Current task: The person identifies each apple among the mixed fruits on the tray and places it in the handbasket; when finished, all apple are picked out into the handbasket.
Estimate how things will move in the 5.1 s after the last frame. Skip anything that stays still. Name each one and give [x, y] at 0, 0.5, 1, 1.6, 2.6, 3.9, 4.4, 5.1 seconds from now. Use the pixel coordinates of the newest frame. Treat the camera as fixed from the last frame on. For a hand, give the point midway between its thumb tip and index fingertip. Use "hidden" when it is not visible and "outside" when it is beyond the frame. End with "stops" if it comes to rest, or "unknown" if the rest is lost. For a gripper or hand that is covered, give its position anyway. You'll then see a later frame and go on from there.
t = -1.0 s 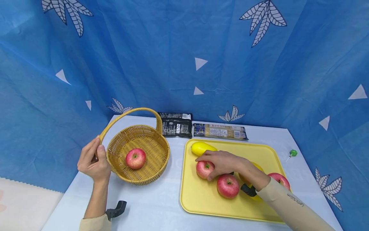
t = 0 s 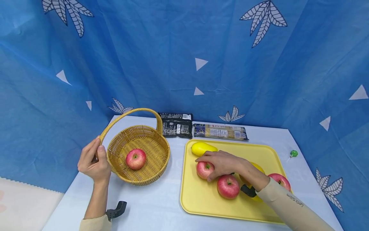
red apple: [205, 169] [205, 169] [204, 169] [203, 169] [202, 169] [201, 169] [201, 168] [197, 166]
right hand: [201, 173] [201, 172] [200, 171] [198, 170] [197, 170] [195, 171] [195, 170] [192, 168]

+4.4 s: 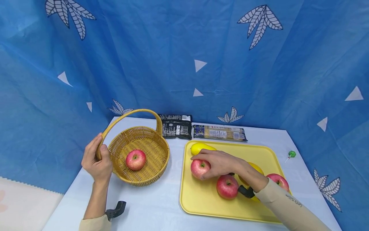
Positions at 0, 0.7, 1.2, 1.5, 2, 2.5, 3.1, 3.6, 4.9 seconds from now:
red apple: [201, 168] [197, 166] [193, 165] [191, 164] [188, 163] [186, 163] [183, 160] [181, 159] [179, 158]
right hand: [195, 170] [192, 168] [188, 167] [186, 167] [182, 166] [180, 165] [177, 162] [176, 161] [174, 160]

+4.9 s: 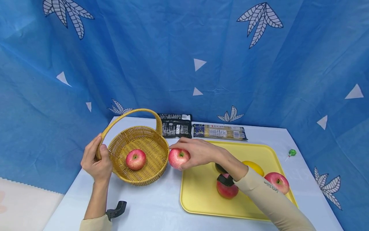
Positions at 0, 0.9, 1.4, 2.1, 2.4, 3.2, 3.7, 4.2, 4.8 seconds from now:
red apple: [179, 158] [175, 155] [173, 154] [170, 152] [170, 151] [167, 149] [164, 149] [162, 148] [160, 148]
right hand: [174, 160] [169, 158] [167, 155] [165, 152] [165, 152] [161, 150] [159, 150] [156, 150] [154, 150]

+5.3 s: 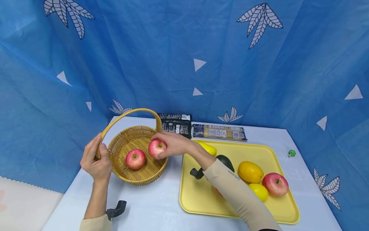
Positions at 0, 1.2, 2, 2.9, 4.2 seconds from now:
red apple: [158, 149] [153, 150] [150, 150] [148, 150] [145, 152]
right hand: [153, 150] [148, 151] [145, 151] [142, 151] [138, 153]

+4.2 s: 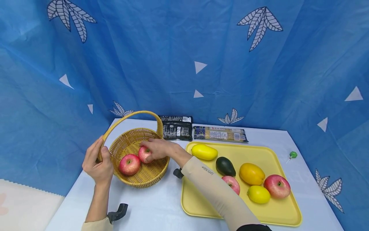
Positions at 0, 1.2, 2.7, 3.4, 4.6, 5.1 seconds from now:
right hand: [140, 155] [139, 155] [140, 152] [141, 150] [177, 159] [192, 162]

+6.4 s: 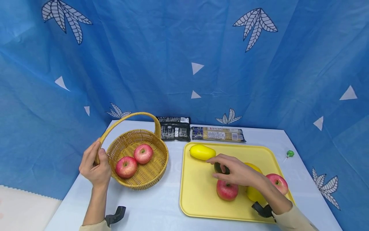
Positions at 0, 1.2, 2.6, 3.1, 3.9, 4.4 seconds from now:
right hand: [210, 172] [222, 181] [224, 190] [224, 192] stops

